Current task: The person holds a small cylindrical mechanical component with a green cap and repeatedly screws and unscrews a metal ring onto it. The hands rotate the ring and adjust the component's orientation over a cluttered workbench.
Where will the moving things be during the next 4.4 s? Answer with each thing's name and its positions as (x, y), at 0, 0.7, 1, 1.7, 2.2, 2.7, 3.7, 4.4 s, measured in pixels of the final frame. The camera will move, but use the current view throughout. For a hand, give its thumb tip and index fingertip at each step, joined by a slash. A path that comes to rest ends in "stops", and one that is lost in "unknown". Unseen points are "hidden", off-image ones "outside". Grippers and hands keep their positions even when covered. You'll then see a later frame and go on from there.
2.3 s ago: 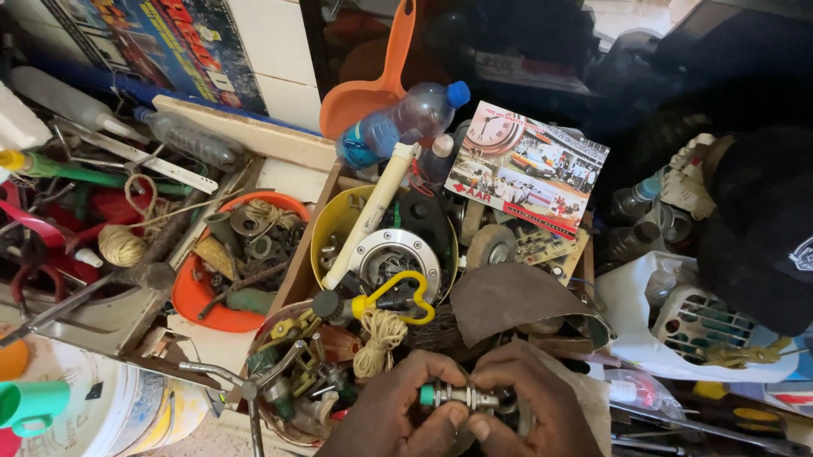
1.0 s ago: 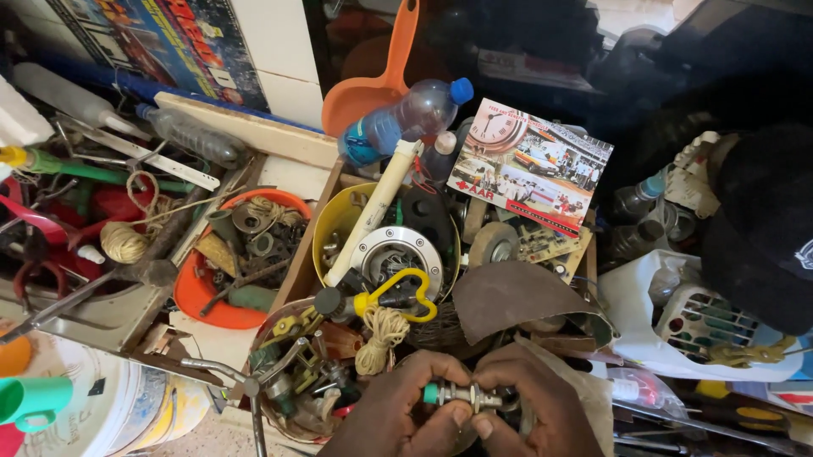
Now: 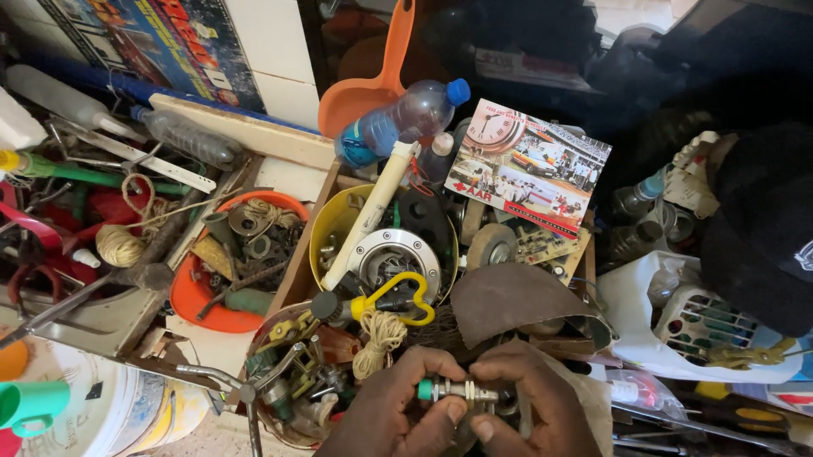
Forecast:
threaded metal cylinder with green cap and ring nuts: (457, 391) (454, 404) (453, 412) (452, 406) (454, 402) (453, 406) (455, 405) (474, 386)
left hand: (458, 389)/(468, 374) (465, 416)/(464, 386) (462, 421)/(469, 388) (462, 414)/(468, 385) (460, 414)/(468, 381) (469, 413)/(473, 383) (465, 416)/(472, 384) (464, 406)/(467, 358)
right hand: (477, 405)/(473, 372) (492, 396)/(479, 393) (490, 394)/(483, 417) (487, 404)/(477, 398) (492, 398)/(482, 402) (490, 393)/(485, 413) (491, 399)/(480, 410) (512, 374)/(495, 404)

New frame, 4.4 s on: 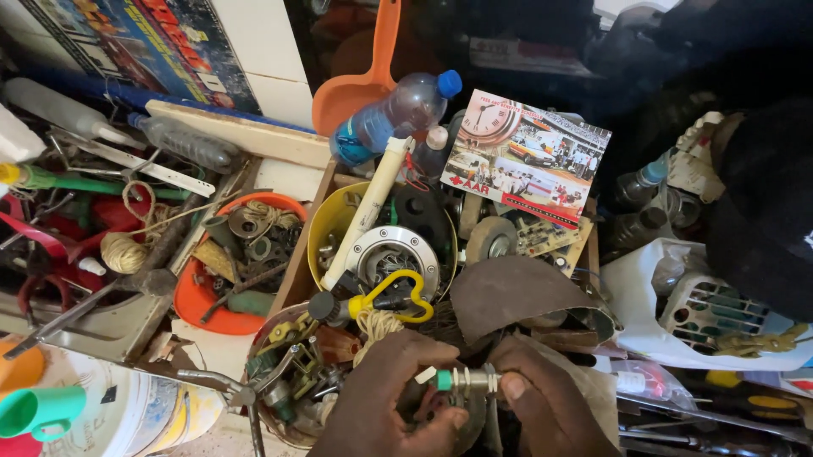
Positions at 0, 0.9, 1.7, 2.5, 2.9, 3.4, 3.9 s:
threaded metal cylinder with green cap and ring nuts: (470, 380) (464, 384) (464, 391) (469, 386) (462, 392) stops
left hand: (458, 401)/(460, 352) (458, 402)/(460, 356) (435, 358)/(431, 375) (451, 383)/(452, 365) (461, 413)/(468, 373) (442, 381)/(439, 370) (451, 379)/(437, 385)
right hand: (507, 368)/(492, 397) (502, 375)/(482, 397) (497, 389)/(476, 397) (503, 383)/(484, 392) (498, 386)/(481, 392) (487, 395)/(473, 402) (491, 391)/(475, 401)

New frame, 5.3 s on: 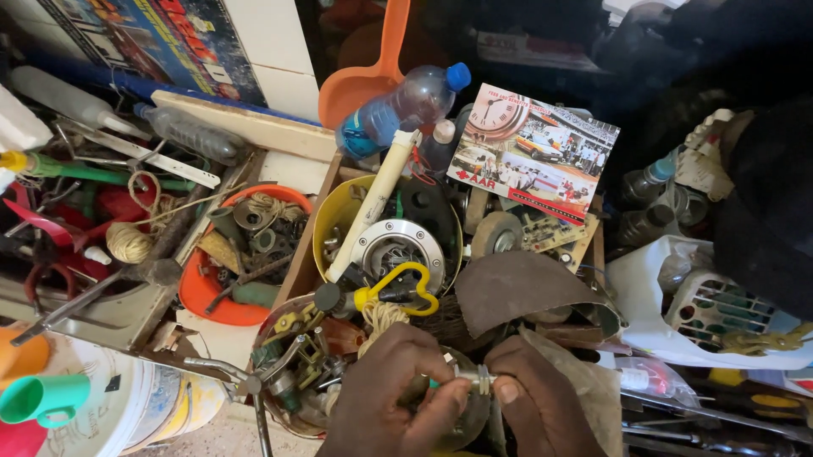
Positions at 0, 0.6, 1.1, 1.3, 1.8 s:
threaded metal cylinder with green cap and ring nuts: (466, 381) (473, 386) (485, 426) (506, 449) outside
left hand: (460, 381)/(448, 378) (474, 387)/(453, 391) (494, 428)/(498, 399) outside/(512, 424) outside
right hand: (502, 378)/(485, 388) (511, 379)/(494, 394) (524, 412)/(503, 442) (565, 456)/outside outside

